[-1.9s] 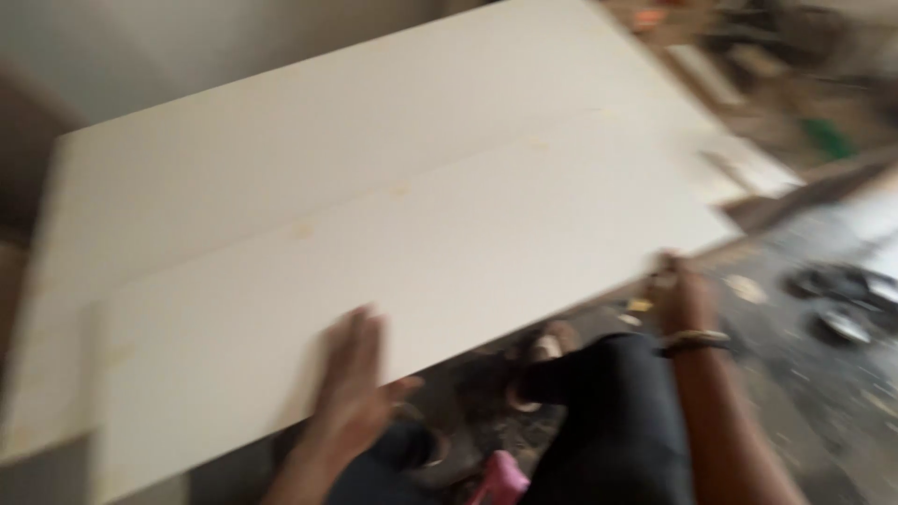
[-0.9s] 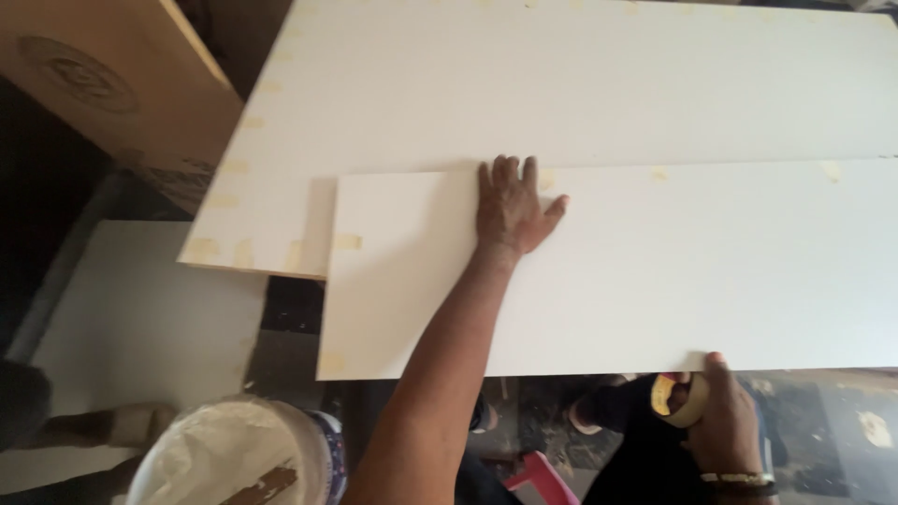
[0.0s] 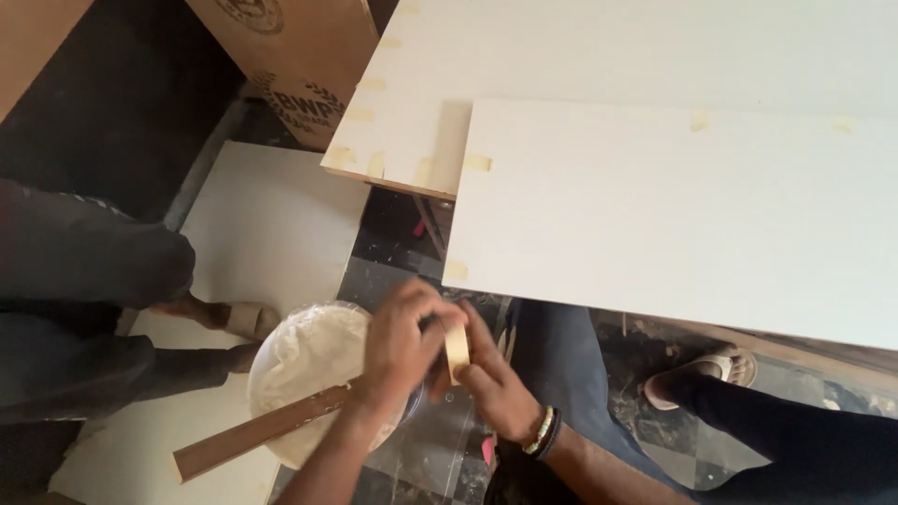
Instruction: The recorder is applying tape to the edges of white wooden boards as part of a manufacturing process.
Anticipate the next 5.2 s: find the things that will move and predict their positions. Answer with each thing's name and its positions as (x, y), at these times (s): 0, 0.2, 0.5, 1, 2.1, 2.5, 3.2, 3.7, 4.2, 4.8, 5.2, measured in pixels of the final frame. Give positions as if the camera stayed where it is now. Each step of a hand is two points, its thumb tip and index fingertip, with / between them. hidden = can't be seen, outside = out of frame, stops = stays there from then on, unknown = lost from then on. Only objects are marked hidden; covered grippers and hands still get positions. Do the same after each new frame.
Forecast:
narrow white laminated board: (800, 231) (800, 231) (800, 231) (800, 231) (844, 244) (832, 248) stops
roll of masking tape: (456, 351) (453, 348) (455, 328) (454, 333) (688, 357) (522, 344) (494, 312) (494, 310) (484, 311) (537, 328) (544, 344)
left hand: (469, 321)/(460, 320) (472, 272)/(461, 269) (483, 277)/(466, 241) (471, 312)/(489, 261) (453, 238)/(489, 217) (536, 357)/(528, 301) (539, 246)/(519, 234) (513, 296)/(527, 232) (501, 260)/(531, 234) (556, 331)/(549, 307) (590, 287)/(582, 285)
right hand: (459, 368)/(462, 302) (452, 322)/(438, 316) (462, 312)/(461, 291) (461, 310)/(447, 316) (731, 324)/(709, 352) (515, 376)/(525, 310) (505, 288)/(497, 269) (504, 296)/(489, 288) (506, 279)/(495, 287) (532, 346)/(564, 297) (559, 317)/(548, 306)

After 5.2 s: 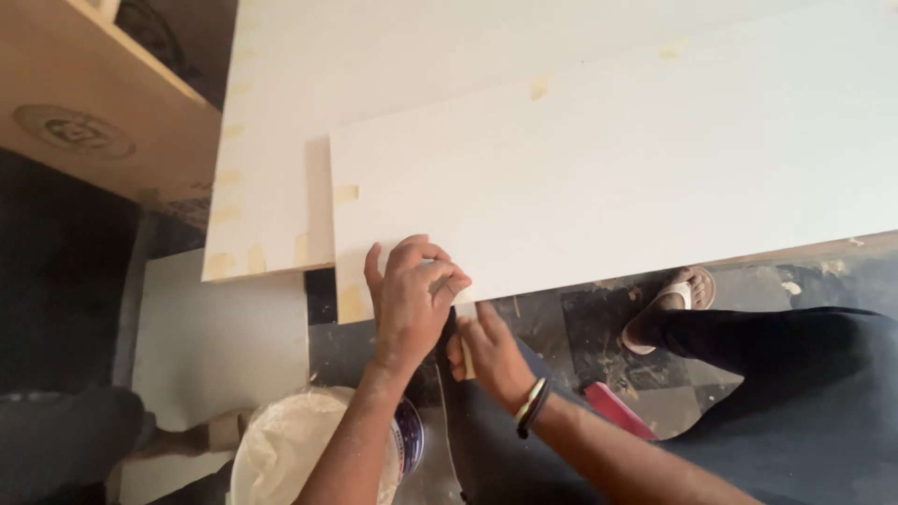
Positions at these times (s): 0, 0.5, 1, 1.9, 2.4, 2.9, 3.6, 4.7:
roll of masking tape: (466, 348) (461, 339) (461, 356) (499, 322) (499, 316) (517, 316) (541, 317) (598, 279)
left hand: (470, 282)/(464, 283) (474, 312)/(460, 266) (456, 294)/(463, 259) (509, 254)/(487, 251) (509, 296)/(501, 248) (499, 271)/(503, 233) (554, 247)/(535, 239) (541, 243)/(554, 211)
right hand: (466, 317)/(457, 310) (465, 321)/(450, 330) (475, 314)/(462, 324) (509, 305)/(492, 290) (500, 303)/(487, 310) (526, 319)/(518, 288) (547, 290)/(530, 279) (650, 258)/(622, 259)

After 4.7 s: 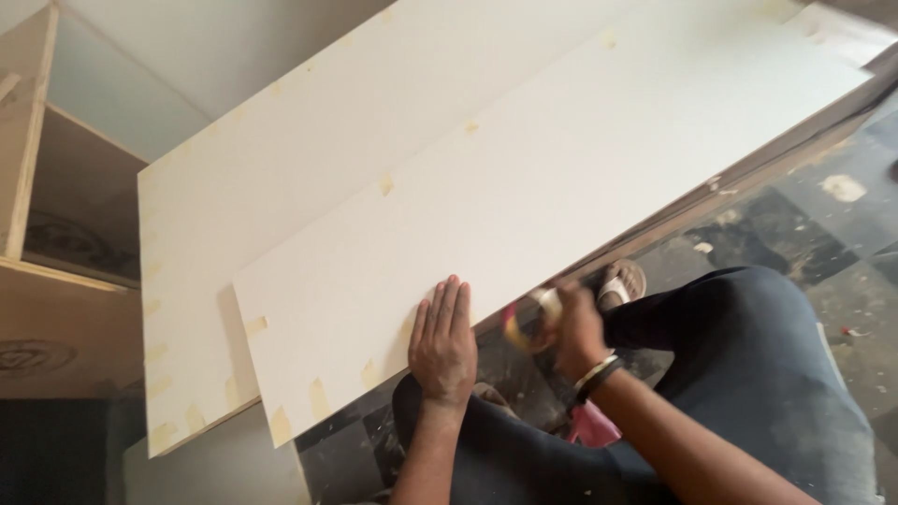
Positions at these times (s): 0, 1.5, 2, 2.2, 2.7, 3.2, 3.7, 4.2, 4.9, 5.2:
narrow white laminated board: (505, 210) (505, 210) (505, 210) (505, 210) (505, 210) (464, 255) stops
roll of masking tape: (532, 320) (509, 388) (504, 399) (496, 391) (507, 365) (542, 335) (520, 364) (521, 362) (519, 367) (521, 371)
left hand: (462, 312)/(462, 282) (490, 314)/(479, 315) (501, 346)/(474, 305) (488, 338)/(468, 296) (467, 321)/(463, 293) (444, 342)/(438, 318) (541, 366)/(518, 357) (510, 304)/(489, 299) (497, 320)/(495, 290) (489, 310)/(488, 286)
right hand: (567, 287)/(546, 295) (501, 365)/(490, 356) (488, 352)/(478, 364) (492, 349)/(483, 368) (520, 324)/(500, 334) (540, 288)/(539, 314) (533, 396)/(513, 323) (520, 344)/(504, 342) (515, 326)/(519, 356) (519, 343)/(515, 355)

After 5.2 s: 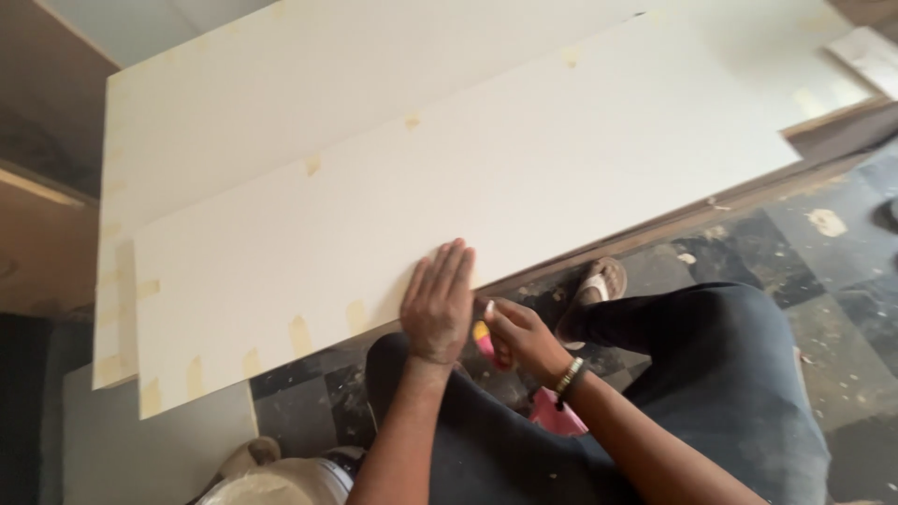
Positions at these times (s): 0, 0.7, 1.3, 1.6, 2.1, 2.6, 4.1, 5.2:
roll of masking tape: (488, 338) (522, 351) (529, 322) (524, 315) (531, 311) (518, 316) (586, 299) (593, 288)
left hand: (466, 273)/(468, 248) (511, 265)/(504, 269) (532, 275)/(522, 276) (531, 247)/(504, 235) (537, 280)/(525, 231) (522, 263)/(525, 229) (622, 260)/(598, 229) (408, 320)/(419, 325)
right hand: (491, 310)/(484, 322) (521, 345)/(514, 293) (534, 326)/(528, 286) (535, 301)/(518, 297) (531, 291)/(518, 292) (525, 271)/(528, 293) (587, 275)/(574, 281) (610, 237)/(580, 272)

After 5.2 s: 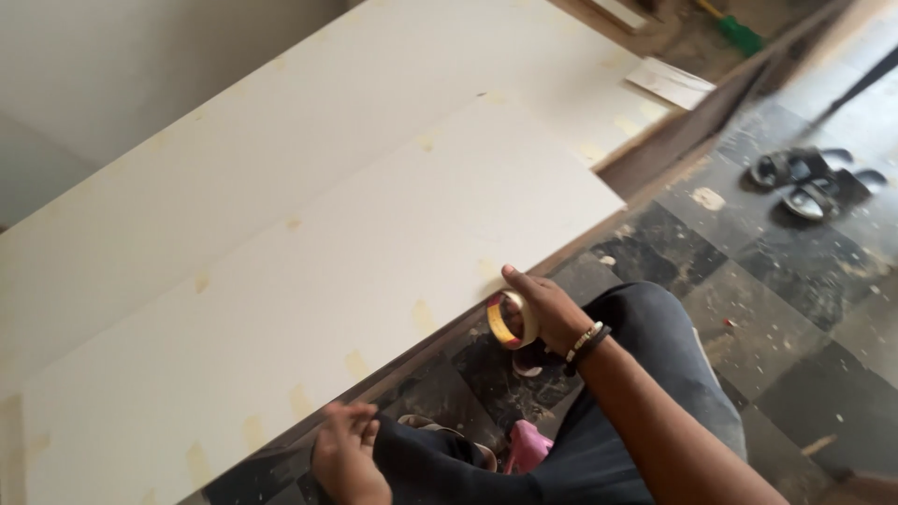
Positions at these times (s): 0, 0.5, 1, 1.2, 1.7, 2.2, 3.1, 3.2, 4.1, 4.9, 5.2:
narrow white laminated board: (330, 302) (311, 339) (300, 341) stops
roll of masking tape: (511, 318) (507, 351) (517, 380) (524, 364) (500, 352) (503, 347) (550, 331) (540, 326) (522, 340) (569, 322) (563, 321)
left hand: (347, 401)/(362, 401) (250, 462)/(267, 453) (470, 392)/(454, 377) (523, 353)/(513, 354) (482, 291)/(457, 285) (495, 311)/(476, 271) (540, 291)/(532, 295) (527, 273)/(520, 274) (516, 276)/(511, 238) (573, 287)/(559, 288) (536, 255)/(521, 256)
right hand: (508, 270)/(498, 306) (496, 298)/(491, 326) (519, 386)/(497, 337) (530, 380)/(510, 326) (501, 332)/(487, 309) (497, 323)/(490, 333) (558, 340)/(536, 283) (548, 323)/(527, 287) (521, 291)/(509, 297) (572, 312)/(554, 281) (546, 291)/(531, 302)

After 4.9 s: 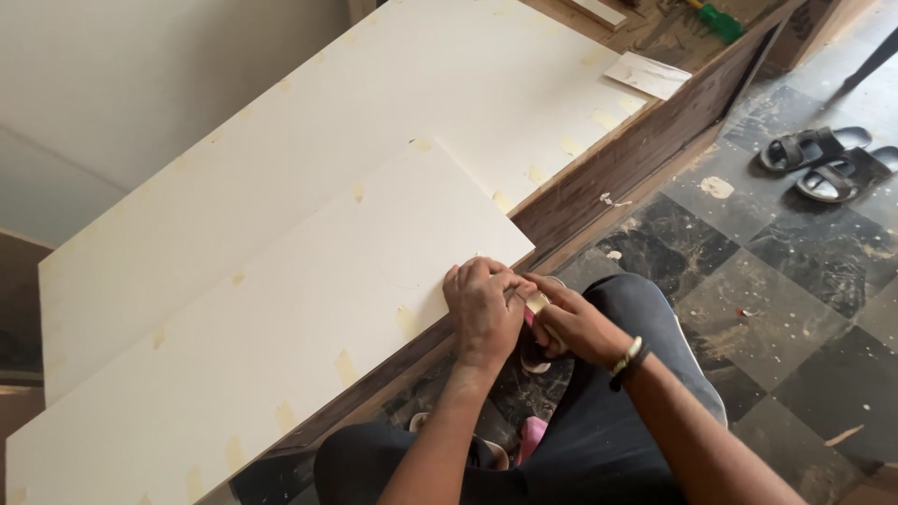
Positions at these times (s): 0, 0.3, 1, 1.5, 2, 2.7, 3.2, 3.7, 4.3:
narrow white laminated board: (274, 344) (274, 344) (274, 344) (274, 344) (250, 372) (289, 328) (312, 277) (281, 290) (269, 291)
roll of masking tape: (539, 317) (533, 316) (532, 305) (546, 287) (560, 270) (612, 376) (547, 424) (473, 478) (488, 405)
left hand: (534, 282)/(522, 284) (501, 254)/(487, 256) (527, 268)/(499, 224) (527, 270)/(508, 221) (510, 305)/(505, 255) (295, 375)/(271, 346) (272, 328)/(227, 315) (365, 415)/(392, 409) (370, 430)/(386, 425)
right hand: (539, 307)/(524, 278) (514, 288)/(504, 300) (526, 280)/(515, 284) (529, 282)/(531, 298) (537, 222)/(531, 233) (584, 341)/(590, 350) unknown

